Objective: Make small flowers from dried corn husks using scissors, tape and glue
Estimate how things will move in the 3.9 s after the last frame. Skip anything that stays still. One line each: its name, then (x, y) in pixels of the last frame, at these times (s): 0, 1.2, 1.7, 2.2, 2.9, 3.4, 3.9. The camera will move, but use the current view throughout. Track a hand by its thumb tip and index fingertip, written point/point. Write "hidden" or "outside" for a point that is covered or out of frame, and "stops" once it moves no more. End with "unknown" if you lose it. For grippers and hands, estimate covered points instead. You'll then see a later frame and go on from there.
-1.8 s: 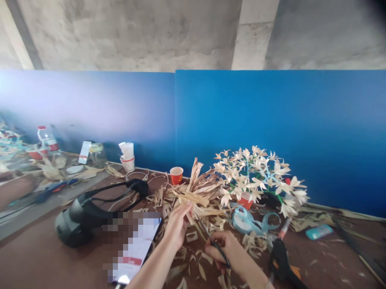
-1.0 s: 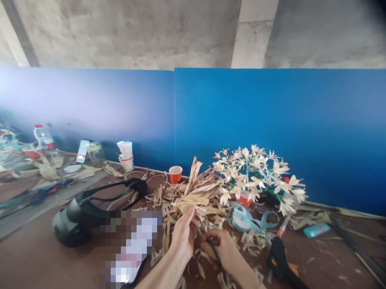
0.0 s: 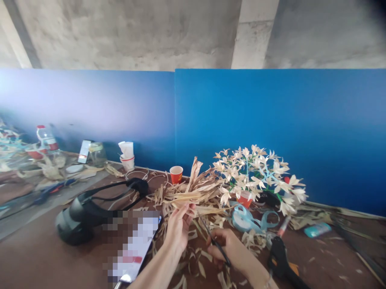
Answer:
black-handled scissors: (213, 241) (215, 229) (223, 227) (219, 228) (214, 230) (215, 229) (217, 228)
long dried corn husk strip: (189, 197) (202, 210) stops
small cut corn husk piece: hidden hidden (209, 222) (211, 222) (209, 224) (199, 244) (199, 229)
left hand: (190, 204)/(188, 204) (188, 219)/(190, 220) (210, 223)/(209, 220) (215, 230)/(213, 224) (204, 225)/(205, 228) (195, 240)/(197, 241) (196, 227)/(198, 231)
right hand: (209, 249)/(208, 248) (214, 233)/(210, 225) (212, 225)/(214, 218) unknown

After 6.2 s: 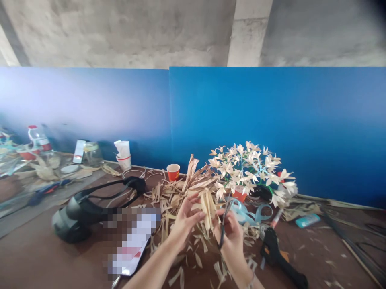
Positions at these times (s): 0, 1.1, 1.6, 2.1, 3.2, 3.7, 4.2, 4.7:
black-handled scissors: (224, 222) (224, 222) (223, 221) (218, 223) (213, 228) (195, 233) (193, 230) (212, 219)
long dried corn husk strip: (208, 209) (201, 214) (201, 209) (194, 232) (180, 192) (183, 197) (181, 195) (194, 197)
left hand: (204, 212)/(201, 199) (202, 213)/(201, 214) (200, 211)/(199, 213) (199, 220)/(197, 227) (183, 194)/(182, 193) (187, 201)/(187, 202) (183, 200)/(184, 204) (191, 198)/(189, 202)
right hand: (214, 222)/(216, 215) (214, 220)/(218, 215) (214, 219)/(216, 214) (207, 221)/(207, 216) (202, 226)/(203, 218) (184, 234)/(185, 235) (181, 228)/(183, 235) (203, 218)/(206, 212)

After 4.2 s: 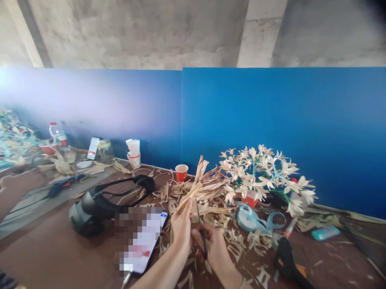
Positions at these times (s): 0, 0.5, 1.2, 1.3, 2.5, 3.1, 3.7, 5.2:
black-handled scissors: (202, 233) (223, 224) (211, 238) (211, 238) (214, 240) (215, 242) (216, 245) (215, 245)
long dried corn husk strip: (189, 196) (203, 199) (202, 201) (202, 201) (206, 206) (205, 210) hidden (206, 210)
left hand: (192, 202)/(192, 205) (201, 200)/(198, 205) (200, 200)/(197, 209) (200, 200)/(198, 208) (200, 199)/(201, 208) (201, 203)/(201, 212) unknown
right hand: (191, 230)/(192, 237) (214, 222)/(215, 216) (203, 239)/(202, 246) (203, 240)/(201, 246) (205, 243)/(206, 249) (206, 247)/(208, 253) (209, 251)/(211, 257) (210, 256)/(211, 257)

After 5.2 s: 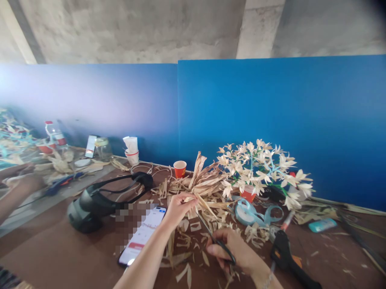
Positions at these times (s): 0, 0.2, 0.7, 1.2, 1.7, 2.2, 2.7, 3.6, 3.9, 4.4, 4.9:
long dried corn husk strip: (204, 205) (204, 205) (204, 205) (205, 206) (205, 206) (205, 204) (205, 202) (207, 201) (208, 201) (208, 202) (186, 197)
left hand: (198, 200)/(197, 199) (198, 200)/(198, 200) (199, 201)/(199, 201) (199, 202)/(198, 200) (199, 202)/(199, 201) (198, 200)/(199, 200) (199, 199)/(198, 199) (200, 198)/(201, 201) (199, 198)/(201, 203) (198, 199)/(199, 202) (191, 191)/(191, 194)
right hand: (207, 250)/(208, 250) (207, 249)/(208, 251) (208, 249)/(209, 251) (208, 249)/(209, 251) (208, 249)/(211, 251) (208, 245)/(210, 248) (209, 243)/(210, 245) (207, 240)/(209, 243) (206, 240)/(208, 242) (203, 242)/(206, 243) (209, 247)/(210, 249)

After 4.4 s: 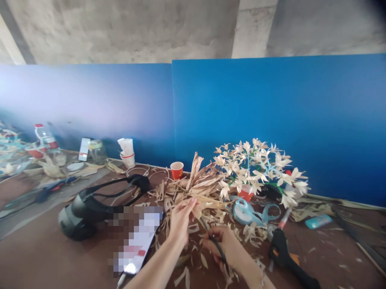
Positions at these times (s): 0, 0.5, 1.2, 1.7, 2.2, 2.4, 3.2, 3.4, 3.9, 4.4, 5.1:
long dried corn husk strip: (206, 203) (184, 198) (201, 199) (201, 199) (202, 200) (202, 200) (203, 208) (204, 209) (204, 209) (202, 204) (203, 203)
left hand: (195, 200)/(197, 203) (188, 193)/(188, 196) (195, 198)/(195, 198) (195, 198)/(196, 198) (196, 198)/(196, 197) (196, 198)/(196, 197) (198, 203)/(198, 203) (199, 205)/(199, 205) (199, 204)/(199, 205) (197, 201)/(198, 201) (197, 201)/(197, 201)
right hand: (201, 244)/(205, 245) (207, 249)/(208, 251) (198, 244)/(203, 246) (198, 242)/(203, 244) (200, 241)/(205, 246) (202, 242)/(205, 248) (206, 249)/(208, 252) (205, 250)/(208, 251) (205, 251)/(207, 252) (204, 254)/(206, 256) (205, 251)/(207, 255)

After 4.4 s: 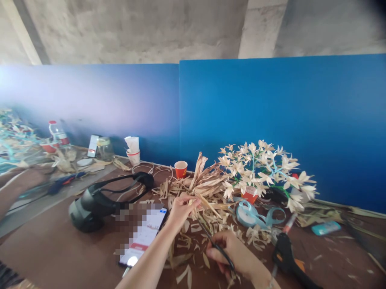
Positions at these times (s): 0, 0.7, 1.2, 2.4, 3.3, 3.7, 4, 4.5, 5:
right hand: (207, 253)/(209, 255) (208, 251)/(209, 254) (206, 250)/(209, 253) (208, 244)/(209, 246) (206, 241)/(209, 244) (203, 240)/(207, 242) (205, 244)/(208, 246) (211, 245)/(211, 246) (209, 245)/(210, 247)

